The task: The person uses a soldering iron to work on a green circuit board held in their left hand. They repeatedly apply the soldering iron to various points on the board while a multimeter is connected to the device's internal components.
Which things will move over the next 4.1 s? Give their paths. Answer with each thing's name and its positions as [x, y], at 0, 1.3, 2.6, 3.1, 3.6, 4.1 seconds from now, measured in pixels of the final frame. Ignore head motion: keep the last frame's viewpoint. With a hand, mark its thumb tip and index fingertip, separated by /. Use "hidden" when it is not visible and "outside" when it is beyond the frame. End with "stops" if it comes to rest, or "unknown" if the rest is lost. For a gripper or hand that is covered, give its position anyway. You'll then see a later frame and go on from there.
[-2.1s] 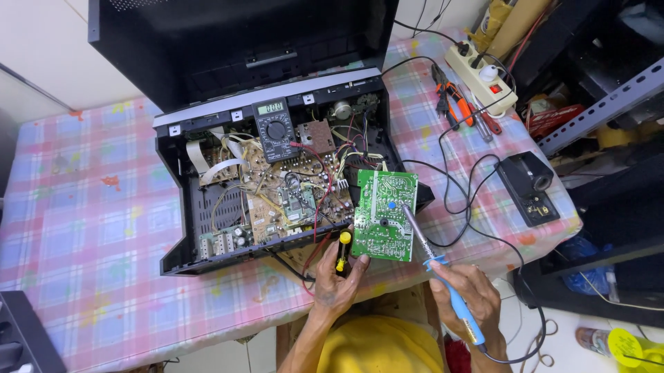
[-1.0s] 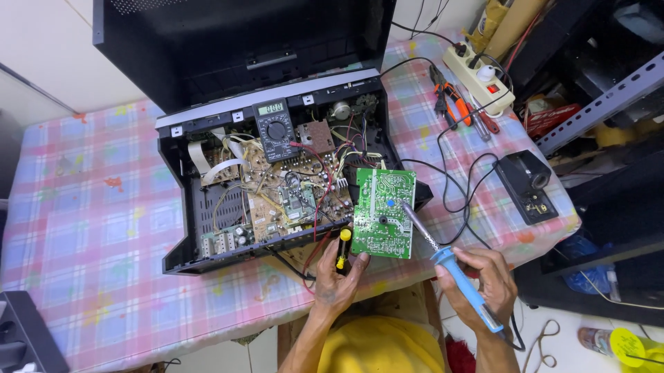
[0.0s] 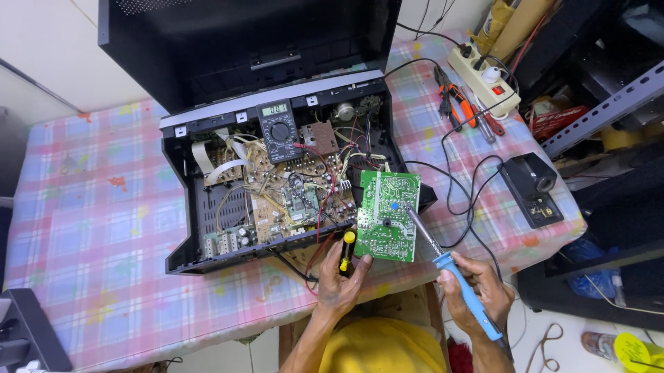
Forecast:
left hand: [367, 257]/[359, 236] [367, 257]/[361, 245] stops
right hand: [445, 272]/[456, 255] [441, 273]/[449, 258] [436, 276]/[444, 259] [434, 276]/[443, 260] [439, 275]/[448, 260] [440, 274]/[449, 259]

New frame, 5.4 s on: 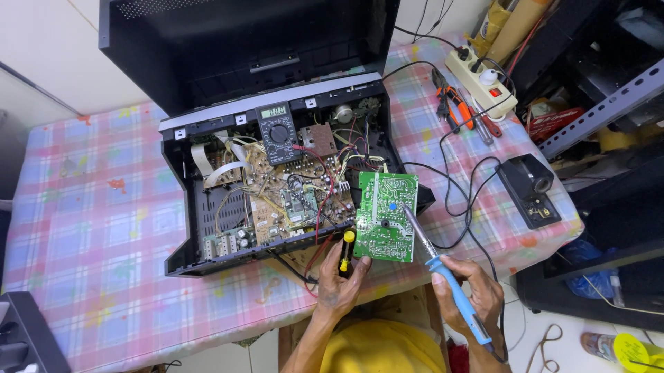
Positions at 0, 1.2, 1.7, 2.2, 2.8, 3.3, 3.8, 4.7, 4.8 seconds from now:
blue soldering iron: [442, 271] [442, 269] [451, 280] [445, 289] [454, 321] [452, 348] [465, 344] [483, 321] [515, 321]
yellow and black desoldering pump: [347, 252] [344, 252] [343, 257] [342, 264] [363, 304] [372, 333] [400, 342] [357, 346] [349, 345]
left hand: [366, 258]/[360, 243] [365, 258]/[357, 252] [369, 265]/[349, 235] [366, 273]/[340, 239] [395, 314]/[374, 275] [400, 340]/[389, 310] [429, 353]/[422, 325] [386, 345]/[382, 334] [378, 341]/[375, 330]
right hand: [438, 275]/[444, 260] [440, 276]/[446, 259] [449, 289]/[454, 269] [442, 296]/[448, 277] [451, 339]/[459, 316] [449, 363]/[455, 340] [459, 361]/[468, 340] [480, 340]/[492, 319] [517, 338]/[528, 315]

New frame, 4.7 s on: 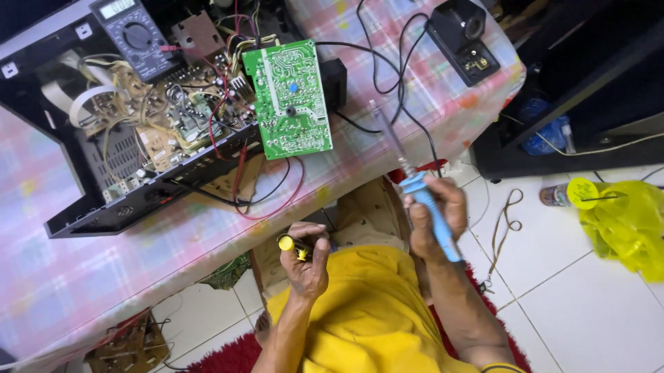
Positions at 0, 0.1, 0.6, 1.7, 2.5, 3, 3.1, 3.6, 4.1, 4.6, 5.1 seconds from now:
blue soldering iron: [416, 186] [447, 176] [447, 162] [399, 135] [407, 111] [377, 142] [365, 147] [368, 172] [401, 183] [404, 200] [390, 163]
yellow and black desoldering pump: [295, 248] [286, 249] [225, 262] [268, 197] [279, 200] [273, 227] [253, 242] [340, 297] [347, 285] [342, 268] [301, 235]
left hand: [324, 238]/[320, 230] [315, 237]/[312, 229] [254, 249]/[251, 243] [267, 194]/[289, 193] [276, 203]/[292, 198] [266, 219]/[286, 214] [248, 240]/[277, 232] [333, 302]/[347, 285] [346, 291]/[352, 278] [342, 273]/[354, 261] [302, 236]/[322, 223]
right hand: [415, 206]/[425, 182] [449, 192]/[461, 166] [450, 176]/[461, 153] [394, 133]/[402, 120] [407, 113]/[419, 96] [379, 157]/[391, 134] [369, 168]/[379, 146] [374, 193]/[379, 168] [405, 205]/[414, 180] [403, 213]/[404, 195] [385, 173]/[385, 155]

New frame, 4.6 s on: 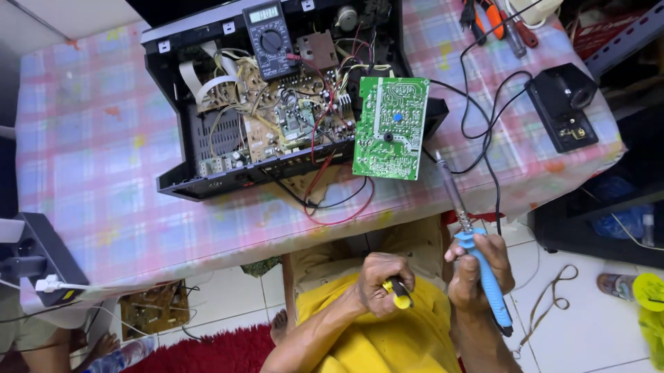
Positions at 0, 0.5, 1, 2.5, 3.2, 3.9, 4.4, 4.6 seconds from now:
blue soldering iron: [471, 243] [468, 205] [482, 184] [491, 161] [487, 162] [472, 171] [458, 180] [455, 180]
yellow and black desoldering pump: [397, 291] [367, 249] [354, 215] [344, 181] stops
left hand: [400, 296]/[407, 288] [372, 251]/[386, 244] [359, 225]/[368, 208] [381, 178]/[350, 145] stops
right hand: [468, 256]/[473, 239] [462, 213]/[465, 196] [486, 184]/[486, 167] [502, 152]/[491, 142] [493, 154]/[484, 143] [473, 167]/[471, 154] [459, 180]/[457, 168] [455, 182]/[459, 167]

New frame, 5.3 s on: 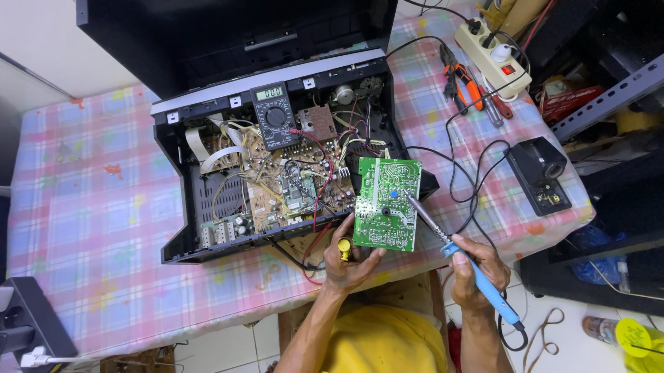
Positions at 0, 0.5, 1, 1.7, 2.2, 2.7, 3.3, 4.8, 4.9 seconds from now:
right hand: [462, 255]/[458, 239] [467, 249]/[462, 234] [450, 259]/[450, 242] [451, 257]/[447, 246] [447, 259]/[441, 247] [455, 255]/[449, 242] [447, 256]/[452, 238] [459, 246]/[463, 233] [457, 247]/[462, 234]

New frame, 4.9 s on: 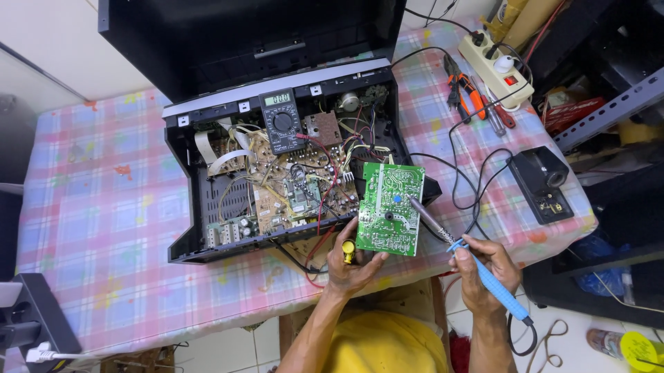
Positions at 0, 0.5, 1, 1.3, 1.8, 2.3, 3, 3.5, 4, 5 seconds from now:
blue soldering iron: [465, 252] [458, 260] [456, 259] [455, 262] [452, 263] [455, 260] [454, 263] stops
right hand: [460, 253]/[464, 240] [453, 260]/[460, 247] [451, 261]/[459, 249] [448, 262]/[458, 250] [441, 265]/[452, 252] [446, 261]/[454, 246] [441, 265]/[450, 246] [443, 263]/[454, 248] [440, 265]/[448, 250] [440, 267]/[446, 251]

